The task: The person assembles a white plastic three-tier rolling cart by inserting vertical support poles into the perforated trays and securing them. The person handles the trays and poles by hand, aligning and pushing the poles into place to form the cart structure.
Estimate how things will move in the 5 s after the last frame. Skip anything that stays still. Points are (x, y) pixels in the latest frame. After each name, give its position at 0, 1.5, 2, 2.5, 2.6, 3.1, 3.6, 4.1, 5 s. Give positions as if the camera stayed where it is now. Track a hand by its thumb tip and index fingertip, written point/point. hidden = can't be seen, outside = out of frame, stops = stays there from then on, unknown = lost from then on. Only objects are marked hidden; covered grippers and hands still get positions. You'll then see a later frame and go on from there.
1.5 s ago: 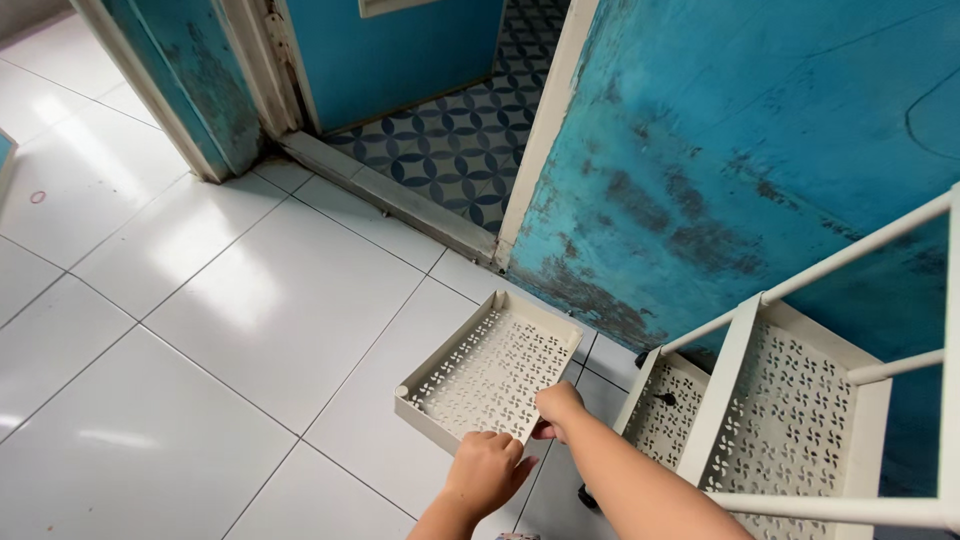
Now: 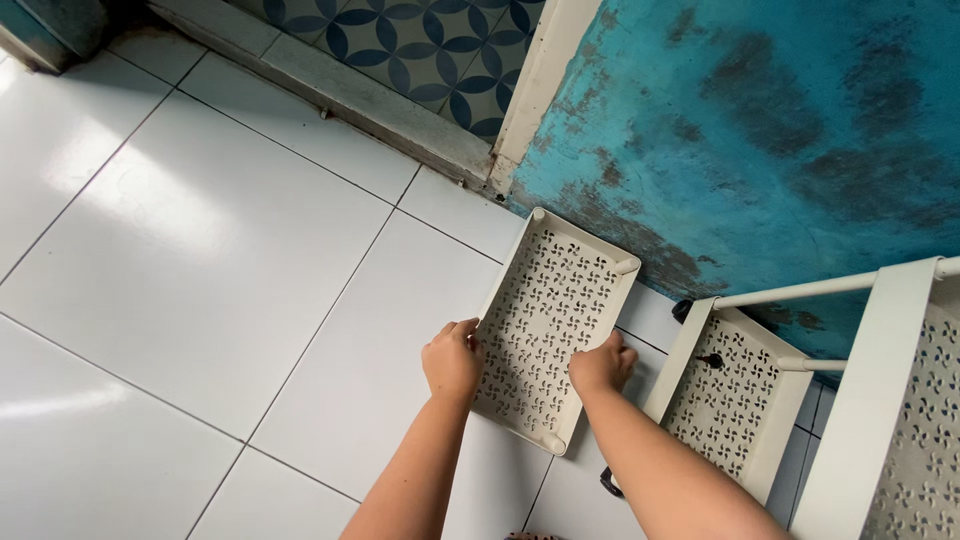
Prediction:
white perforated tray: (552, 327) (648, 484) stops
white three-tier rolling cart: (840, 405) (840, 405) (840, 405) outside outside (939, 396) (946, 401) (941, 394) (932, 388)

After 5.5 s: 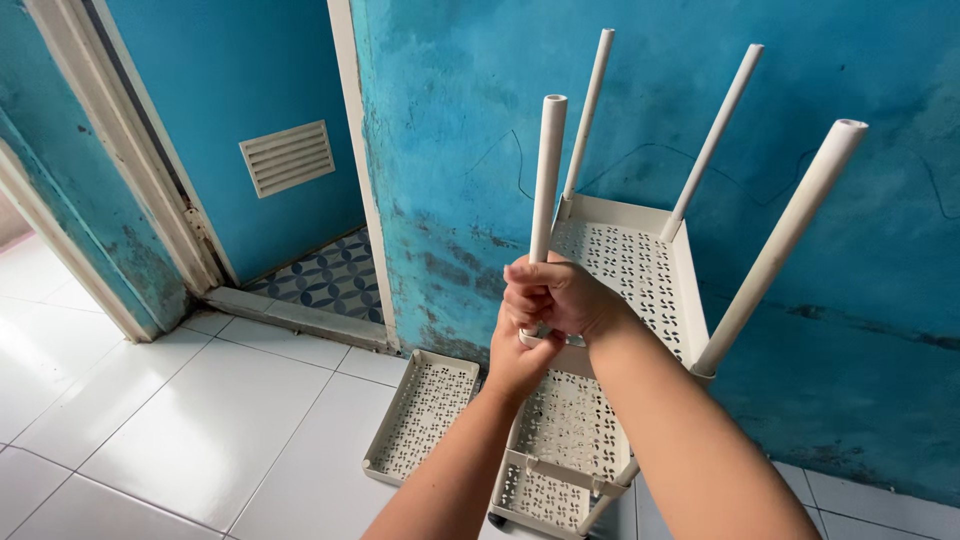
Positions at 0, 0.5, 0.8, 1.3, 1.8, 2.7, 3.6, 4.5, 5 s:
white plastic pole: (543, 214) (545, 213) (548, 215) (539, 212) (546, 216) (547, 220) (552, 213) (564, 211) (557, 205)
right hand: (512, 264)/(544, 286) (515, 245)/(519, 266) (498, 249)/(528, 274) (507, 254)/(522, 274) (495, 254)/(532, 276) (518, 264)/(547, 284) (518, 266)/(553, 279) (525, 252)/(561, 275) (533, 254)/(528, 271)

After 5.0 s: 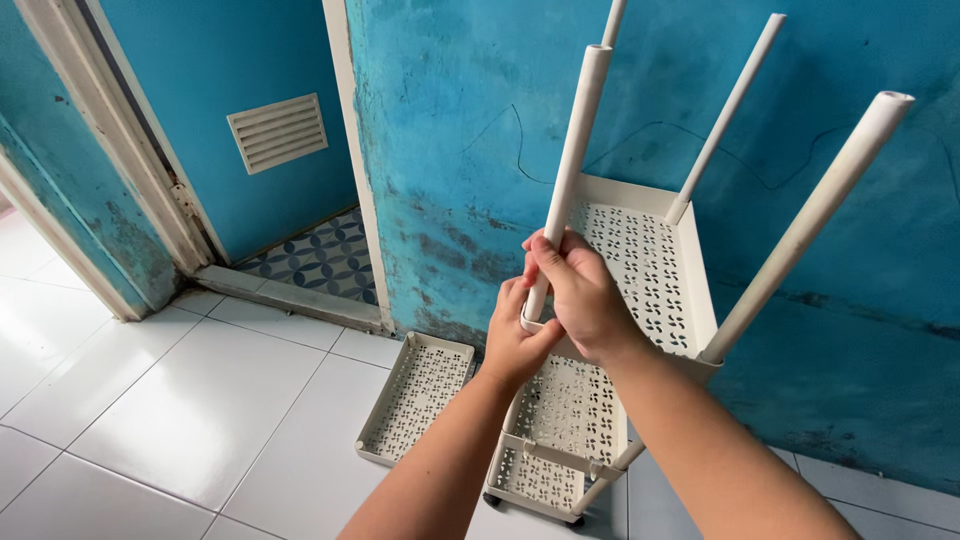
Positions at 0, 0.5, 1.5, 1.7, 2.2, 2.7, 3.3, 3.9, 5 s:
white plastic pole: (566, 183) (604, 199) (423, 343) (429, 415) (443, 410) (451, 422) (410, 410) stops
white three-tier rolling cart: (597, 360) (589, 363) (613, 377) (613, 377) (613, 377) (613, 377) (613, 377) (613, 377) (560, 351)
left hand: (564, 320)/(546, 276) (566, 322)/(545, 286) (357, 406)/(372, 397) (339, 422)/(356, 417) (401, 431)/(398, 414) (398, 440)/(393, 420) (385, 398)/(384, 387) (469, 330)/(469, 312) (683, 341)/(661, 356)
right hand: (538, 236)/(533, 254) (587, 185)/(588, 239) (420, 348)/(416, 344) (429, 417)/(425, 420) (433, 426)/(451, 398) (445, 432)/(450, 412) (433, 387)/(441, 379) (468, 348)/(477, 333) (695, 285)/(727, 325)

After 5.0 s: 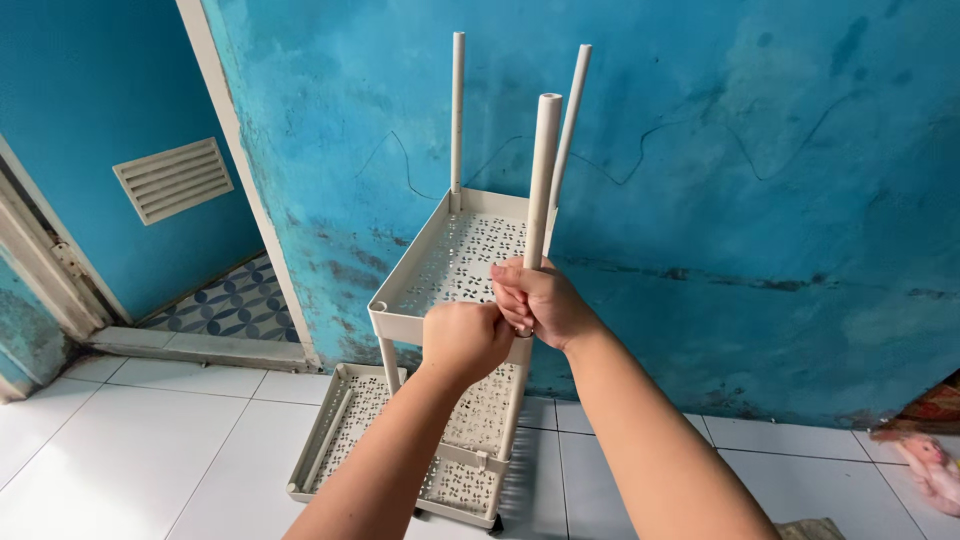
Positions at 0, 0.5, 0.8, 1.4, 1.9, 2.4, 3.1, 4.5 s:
white plastic pole: (538, 214) (553, 213) (553, 202) (567, 223) (569, 214) (568, 218) (564, 217) (561, 224)
left hand: (512, 316)/(500, 332) (507, 313)/(496, 325) (534, 361)/(498, 319) (539, 350)/(500, 341) (537, 344)/(500, 340) (539, 346)/(497, 343) (505, 339)/(499, 338) (504, 339)/(497, 339)
right hand: (494, 266)/(526, 294) (506, 271)/(532, 297) (504, 270)/(532, 294) (515, 275)/(540, 301) (516, 251)/(530, 285) (520, 266)/(549, 298) (519, 251)/(525, 285) (516, 263)/(536, 302)

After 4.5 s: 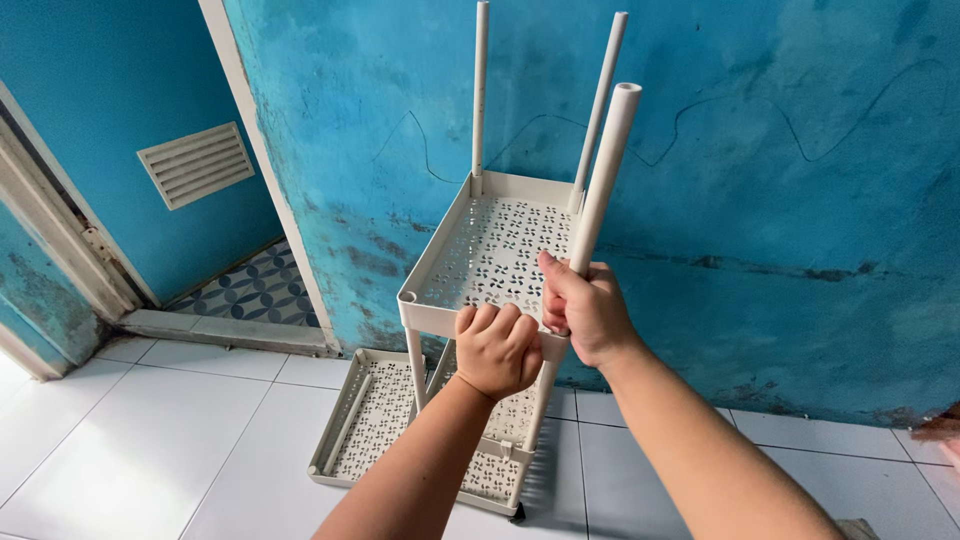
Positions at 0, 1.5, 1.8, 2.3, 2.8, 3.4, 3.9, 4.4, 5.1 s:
white plastic pole: (593, 210) (462, 222) (408, 210) (369, 213) (445, 206) (427, 186) (427, 180) (415, 176) (410, 178)
white three-tier rolling cart: (489, 342) (437, 339) (441, 344) (425, 353) (496, 358) (491, 338) (492, 334) stops
left hand: (532, 335)/(525, 335) (460, 359)/(434, 328) (420, 344)/(397, 286) (416, 334)/(386, 300) (470, 342)/(459, 275) (451, 313)/(434, 250) (450, 313)/(425, 248) (450, 301)/(421, 248) (448, 298)/(420, 248)
right hand: (547, 254)/(568, 297) (422, 267)/(433, 299) (382, 265)/(389, 285) (334, 239)/(361, 282) (402, 246)/(438, 273) (396, 221)/(417, 251) (400, 243)/(404, 256) stops

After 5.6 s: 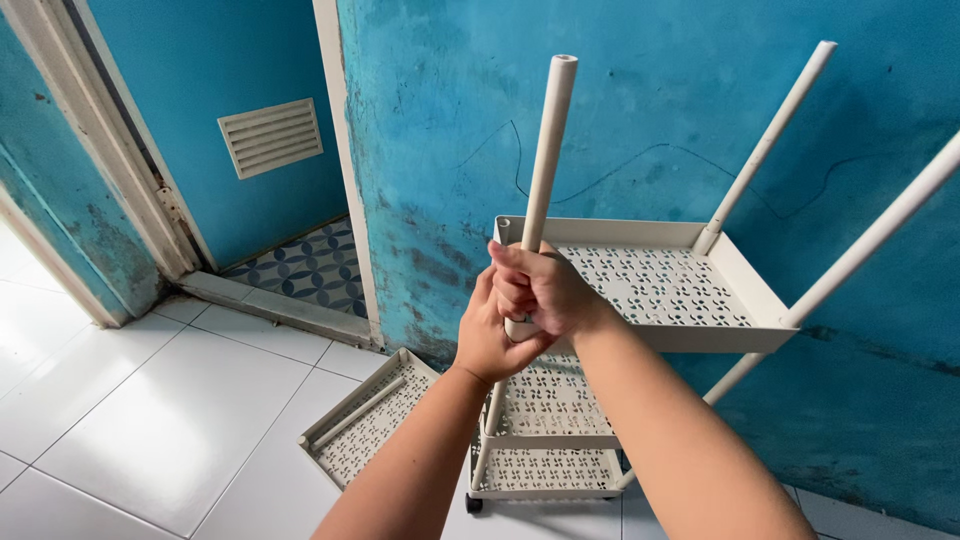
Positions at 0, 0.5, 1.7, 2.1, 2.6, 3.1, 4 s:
white plastic pole: (540, 191) (540, 192) (557, 203) (569, 207) (540, 186) (572, 189) (387, 264)
white three-tier rolling cart: (600, 375) (600, 373) (599, 373) (599, 370) (601, 371) (600, 369) (609, 395)
left hand: (551, 336)/(532, 281) (549, 328)/(527, 265) (536, 327)/(526, 272) (539, 326)/(528, 273) (553, 333)/(527, 268) (553, 328)/(525, 279) (436, 427)/(416, 399)
right hand: (497, 243)/(526, 276) (511, 256)/(509, 270) (529, 251)/(517, 279) (532, 255)/(520, 278) (512, 253)/(515, 276) (533, 247)/(530, 266) (367, 322)/(367, 322)

